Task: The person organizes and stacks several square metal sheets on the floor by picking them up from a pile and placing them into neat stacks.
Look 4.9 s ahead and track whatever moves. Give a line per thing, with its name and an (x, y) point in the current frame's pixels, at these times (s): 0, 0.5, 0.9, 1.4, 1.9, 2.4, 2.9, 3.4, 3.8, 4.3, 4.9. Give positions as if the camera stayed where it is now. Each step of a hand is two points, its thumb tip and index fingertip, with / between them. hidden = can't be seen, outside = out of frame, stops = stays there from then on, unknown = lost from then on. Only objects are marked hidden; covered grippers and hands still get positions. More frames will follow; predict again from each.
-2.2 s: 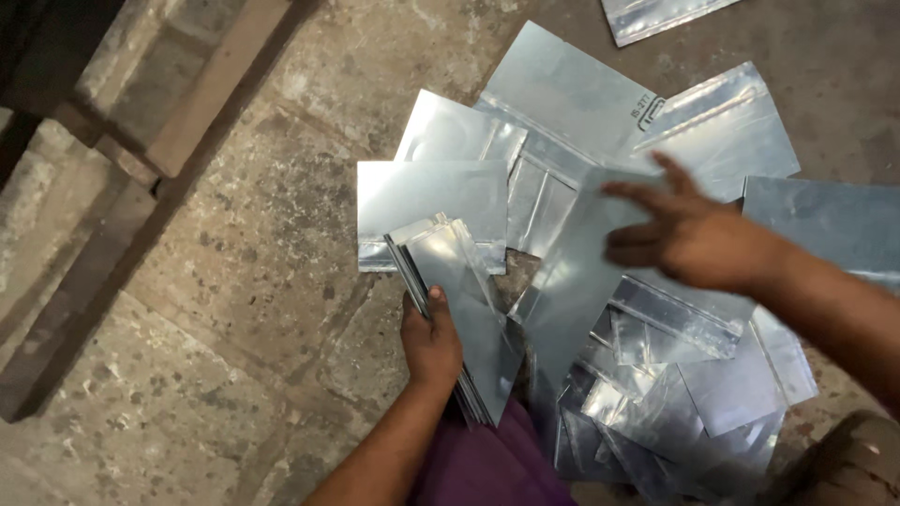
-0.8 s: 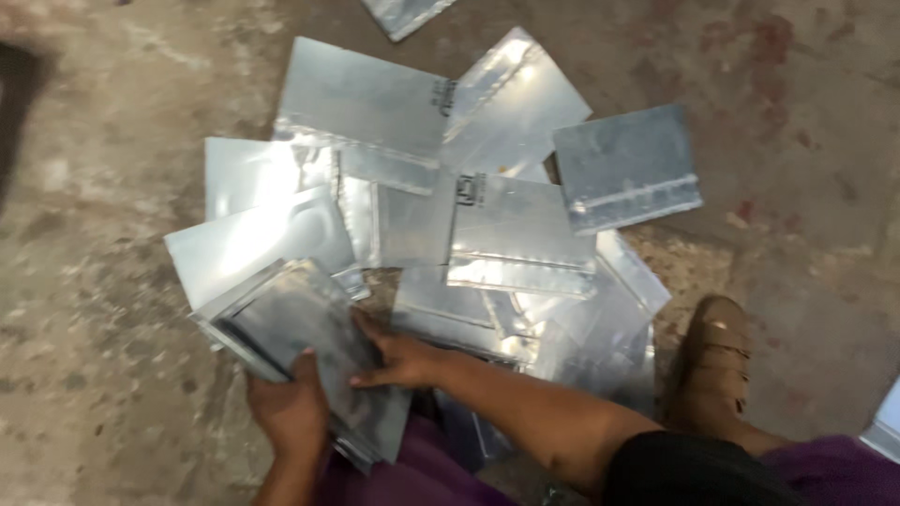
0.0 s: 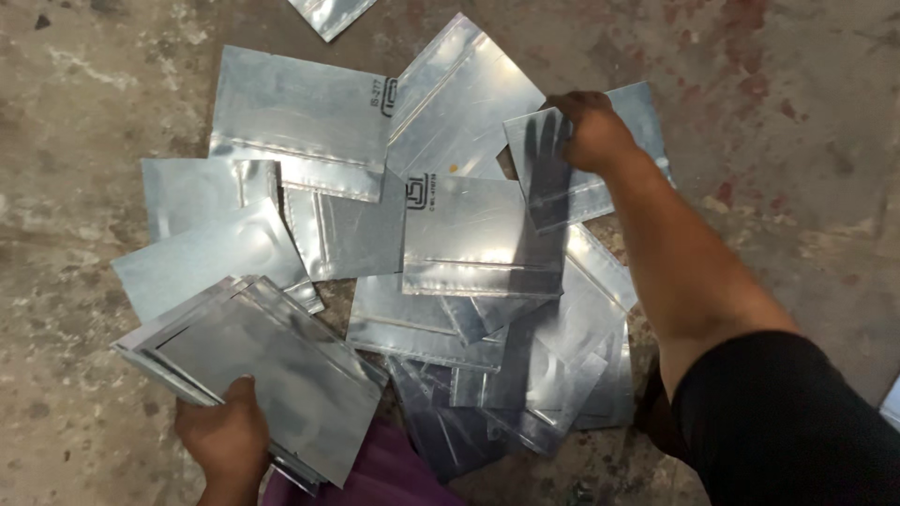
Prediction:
bundle of metal sheets: (256, 379) (255, 380) (253, 379) (258, 379) (264, 379) (279, 376) (283, 371) (274, 373) (268, 382) (275, 379) (281, 372)
grey metal sheet: (270, 384) (269, 386) (269, 385) (274, 385) (281, 383) (292, 379) (298, 372) hidden hidden hidden hidden
bluish metal sheet: (584, 157) (587, 157) (601, 166) (533, 202) (470, 233) (493, 233) (422, 302) (247, 386) (233, 410) (233, 397) (247, 400)
metal sheet with ISI logo: (482, 235) (482, 235) (482, 235) (482, 235) (482, 235) (488, 284) hidden hidden hidden hidden hidden
metal sheet stamped IS-277: (301, 122) (301, 122) (301, 122) (301, 122) (301, 122) (301, 122) (301, 122) (301, 122) (301, 122) (305, 121) (392, 262)
left hand: (244, 378)/(217, 365) (243, 380)/(220, 365) (245, 379)/(219, 364) (247, 376)/(229, 360) (250, 376)/(228, 358) (258, 371)/(231, 350) (250, 345)/(238, 342) (271, 339)/(232, 336) (259, 368)/(235, 357) (265, 366)/(238, 356) (264, 355)/(236, 351)
right hand: (574, 143)/(557, 102) (560, 164)/(544, 98) (574, 144)/(573, 115) (532, 134)/(530, 131) (471, 183)/(477, 152) (509, 200)/(518, 161) (472, 273)/(473, 255) (323, 362)/(314, 348) (427, 198)/(421, 199) (384, 144)/(391, 149) (427, 338)/(431, 322)

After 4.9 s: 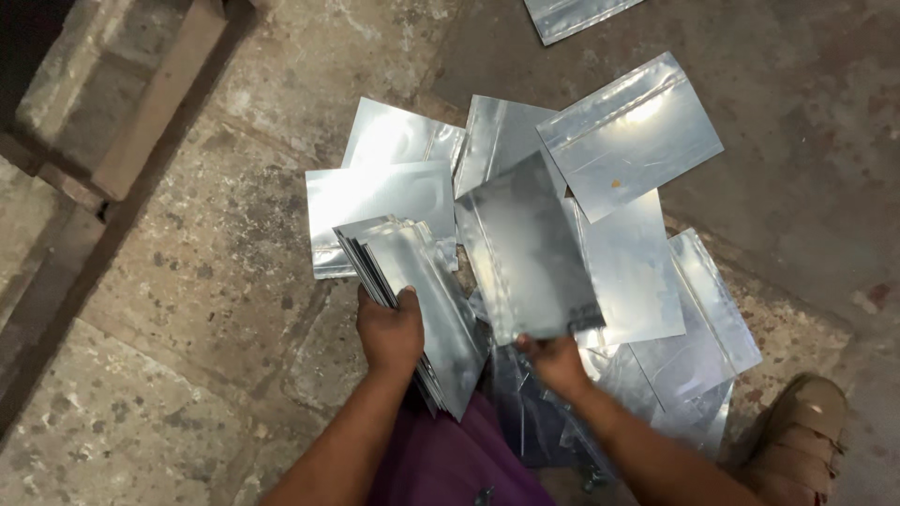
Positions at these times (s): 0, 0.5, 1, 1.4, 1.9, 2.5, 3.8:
metal sheet stamped IS-277: (530, 250) (552, 251) (449, 291) (424, 308) (423, 308) (426, 307) hidden
metal sheet with yellow spot: (630, 135) (630, 135) (630, 135) (630, 135) (626, 138) (640, 124) (422, 296)
left hand: (407, 289)/(380, 278) (396, 280)/(379, 273) (384, 277)/(378, 272) (410, 294)/(380, 275) (403, 302)/(379, 285) (408, 298)/(382, 280) (407, 278)/(384, 273)
right hand: (521, 332)/(527, 320) (524, 336)/(522, 330) (494, 355)/(482, 332) (499, 297)/(495, 283) (678, 175)/(696, 174) (685, 152)/(737, 110) (441, 321)/(446, 316)

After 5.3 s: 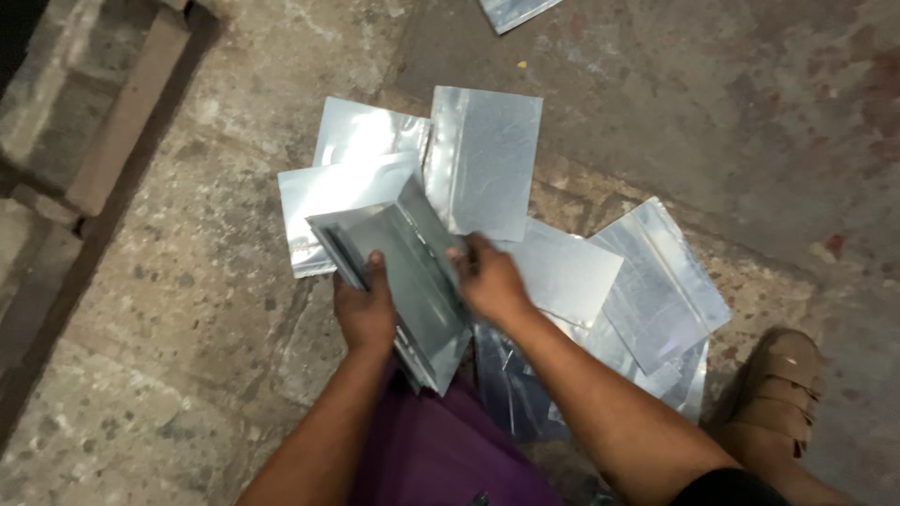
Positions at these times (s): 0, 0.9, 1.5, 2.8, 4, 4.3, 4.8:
bundle of metal sheets: (391, 295) (392, 295) (390, 299) (380, 298) (391, 306) (396, 305) (408, 302)
plain shiny metal sheet: (433, 260) (403, 295) (401, 298) hidden hidden hidden hidden
plain grey metal sheet: (484, 162) (488, 156) (583, 118) (400, 287) (376, 282) (382, 282) (393, 279)
bright silver metal sheet: (345, 200) (345, 200) (345, 200) (345, 200) (334, 220) (345, 204) (389, 161)
left hand: (378, 255)/(358, 257) (386, 281)/(358, 267) (381, 284)/(357, 268) (396, 290)/(355, 272) (401, 322)/(374, 298) (405, 328)/(372, 302) (412, 324)/(377, 294)
right hand: (454, 254)/(462, 241) (517, 179)/(522, 175) (620, 141)/(621, 143) (414, 298)/(424, 258) (401, 196)/(427, 187) (415, 175)/(431, 162) (452, 121)/(472, 109)

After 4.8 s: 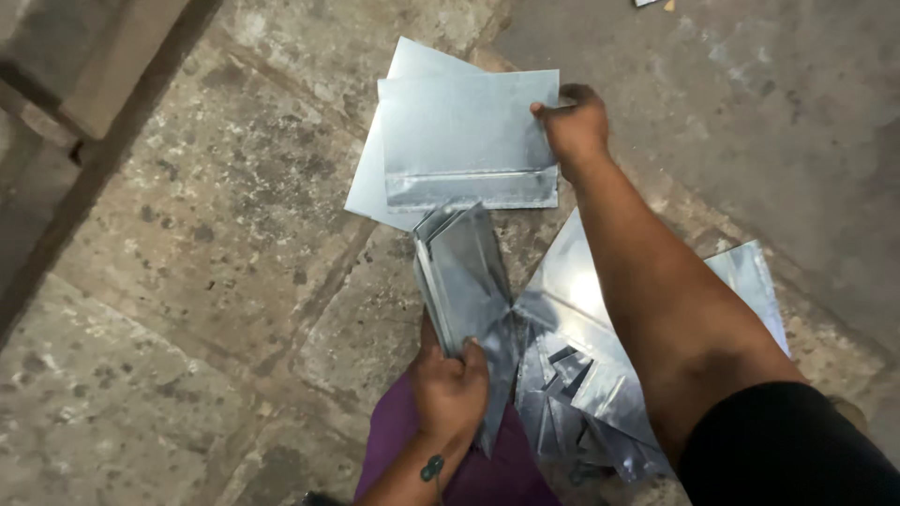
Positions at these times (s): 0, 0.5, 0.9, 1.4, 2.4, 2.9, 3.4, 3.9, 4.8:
bundle of metal sheets: (467, 316) (468, 317) (469, 312) (466, 317) (474, 313) (477, 315) (478, 310) (473, 307) (474, 285)
bright silver metal sheet: (468, 141) (571, 71) (558, 244) (515, 332) (489, 295) (531, 351) (549, 379) hidden hidden
dented silver metal sheet: (408, 67) (408, 67) (408, 67) (408, 67) (536, 8) (616, 217) (566, 218) (482, 290) hidden
left hand: (469, 342)/(432, 299) (472, 337)/(435, 283) (468, 317)/(439, 273) (492, 301)/(444, 263) (479, 326)/(434, 286) (479, 309)/(439, 261) (474, 296)/(436, 251) (490, 296)/(439, 257) (465, 273)/(437, 238)
right hand: (540, 97)/(564, 87) (644, 69)/(645, 57) (584, 324)/(600, 274) (520, 382)/(513, 343) outside (613, 294)/(616, 267) (562, 291)/(557, 311) (519, 362)/(511, 302) (568, 321)/(555, 297)

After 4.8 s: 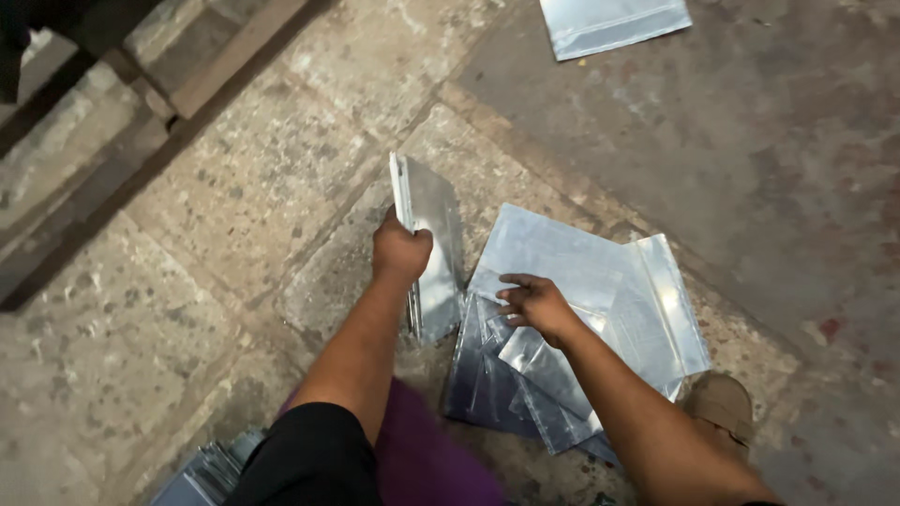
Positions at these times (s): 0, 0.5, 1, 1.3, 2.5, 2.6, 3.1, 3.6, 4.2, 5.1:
bundle of metal sheets: (427, 246) (423, 239) (426, 230) (421, 236) (428, 227) (421, 238) (405, 349) (402, 345) (372, 343) (283, 442)
left hand: (420, 232)/(403, 205) (429, 228)/(405, 207) (441, 215)/(409, 211) (356, 342)/(377, 314) (448, 293)/(420, 300) (437, 306)/(414, 308) (401, 416)/(381, 419) (414, 391)/(378, 408) (372, 387)/(353, 405) outside
right hand: (508, 293)/(502, 280) (411, 126)/(402, 126) (408, 134)/(394, 162) (402, 129)/(415, 158) (420, 114)/(413, 154) (418, 123)/(415, 159) (416, 243)/(409, 279) (420, 244)/(398, 273) (356, 230)/(380, 253) (231, 391)/(251, 352)

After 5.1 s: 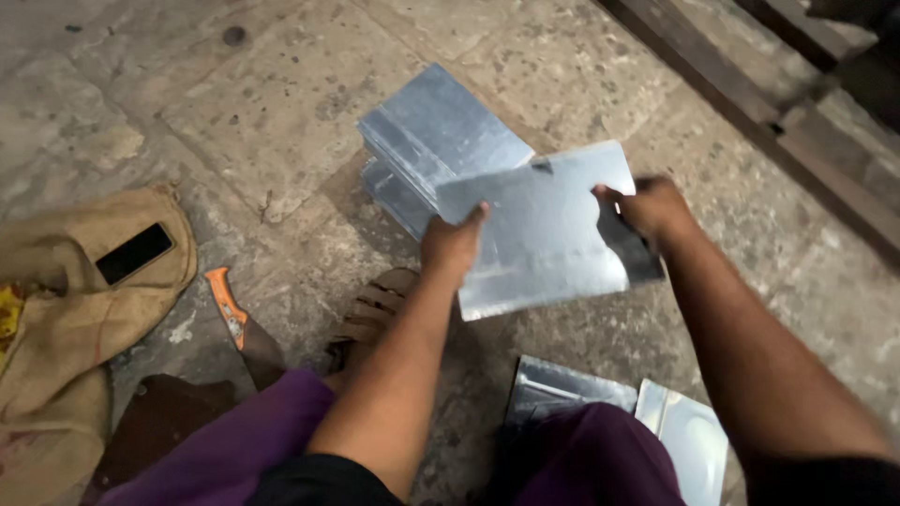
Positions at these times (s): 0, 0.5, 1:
bundle of metal sheets: (546, 229) (445, 144) (443, 154)
left hand: (486, 207)/(468, 223) (390, 155)/(377, 188) (385, 155)/(379, 183)
right hand: (600, 192)/(621, 205) (467, 85)/(495, 81) (469, 93)/(489, 92)

